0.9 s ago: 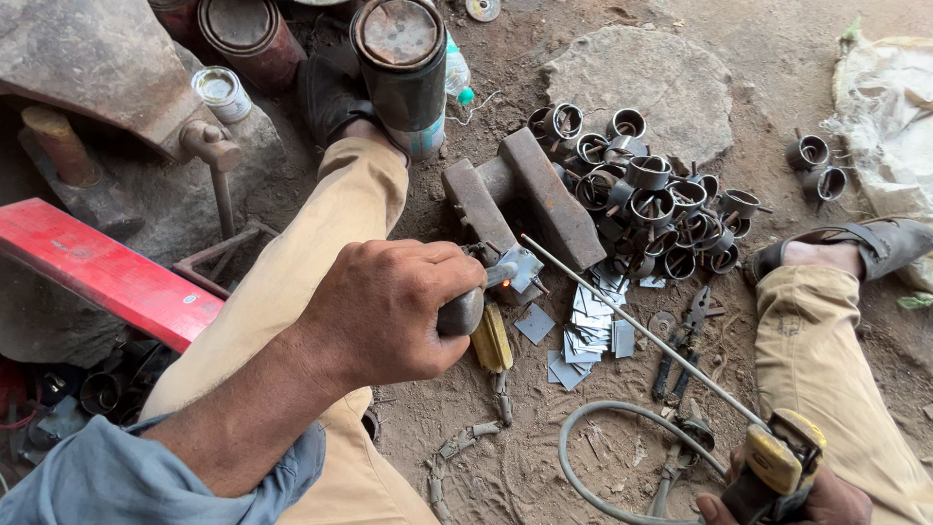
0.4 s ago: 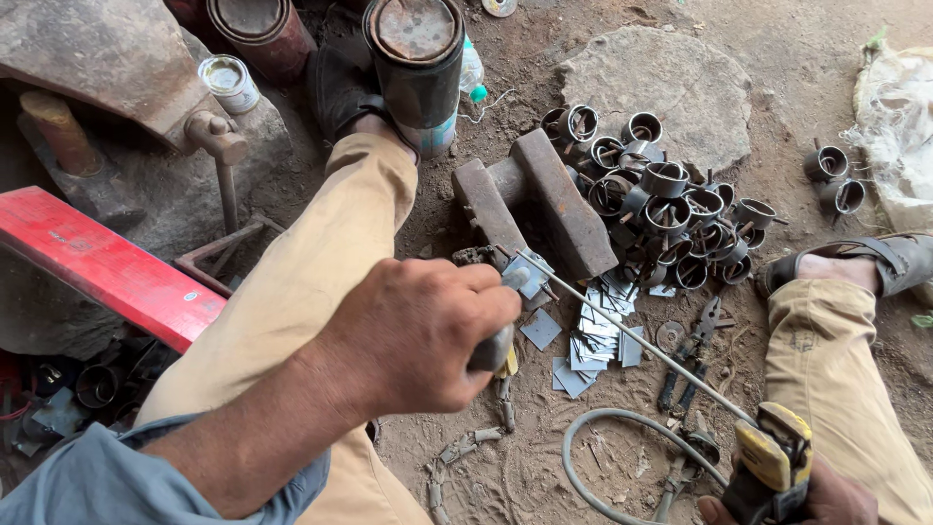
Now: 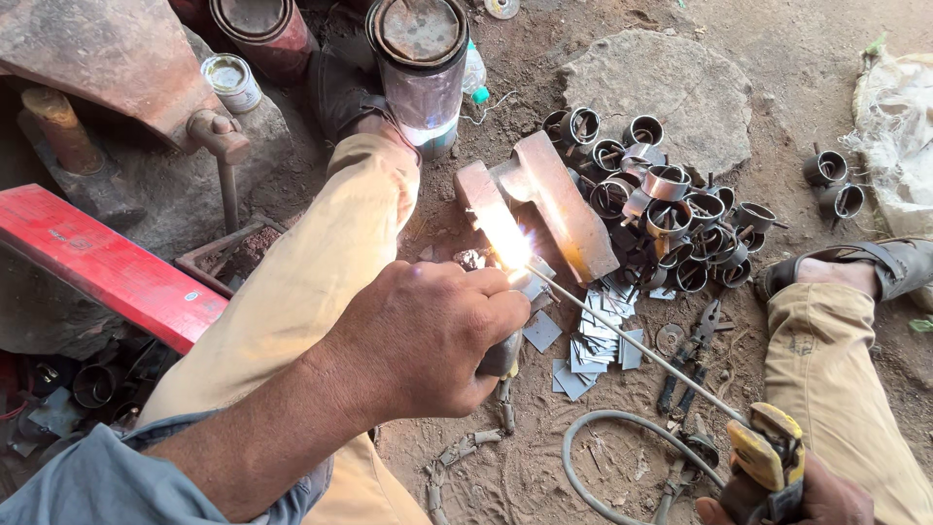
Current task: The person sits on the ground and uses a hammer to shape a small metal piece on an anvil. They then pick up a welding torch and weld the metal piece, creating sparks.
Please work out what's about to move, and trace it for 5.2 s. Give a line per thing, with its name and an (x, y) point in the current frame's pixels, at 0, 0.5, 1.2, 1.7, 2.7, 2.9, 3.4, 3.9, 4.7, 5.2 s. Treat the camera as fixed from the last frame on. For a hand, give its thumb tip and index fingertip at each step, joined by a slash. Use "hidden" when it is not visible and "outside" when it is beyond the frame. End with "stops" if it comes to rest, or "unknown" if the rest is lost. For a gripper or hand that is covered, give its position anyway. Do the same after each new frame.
yellow welding electrode holder with rod: (764, 452) (767, 459) (765, 462) (761, 461) (761, 466) (758, 464) (793, 483) (759, 469) (768, 468) (752, 463)

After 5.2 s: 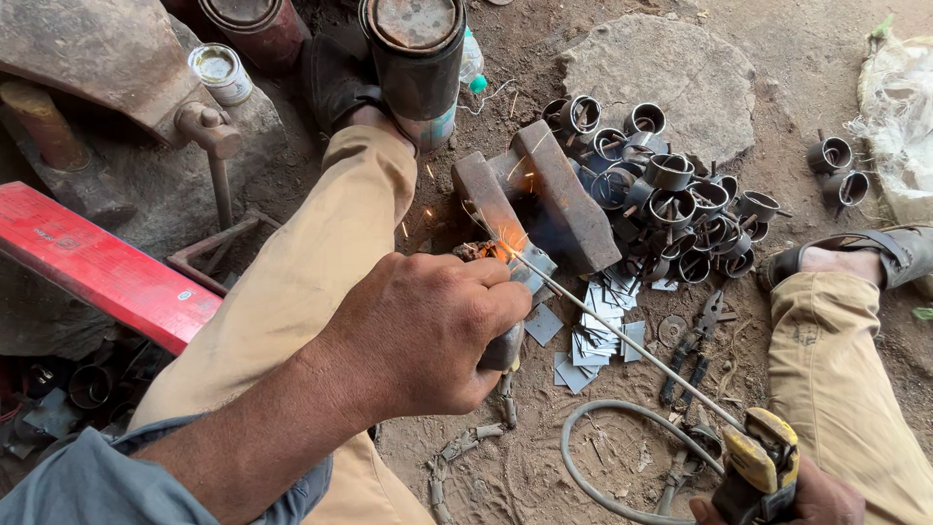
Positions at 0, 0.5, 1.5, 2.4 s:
yellow welding electrode holder with rod: (758, 456) (758, 456) (758, 460) (789, 468)
right hand: (702, 487)/(737, 435) (703, 495)/(740, 436) (701, 493)/(737, 442) (712, 490)/(758, 460)

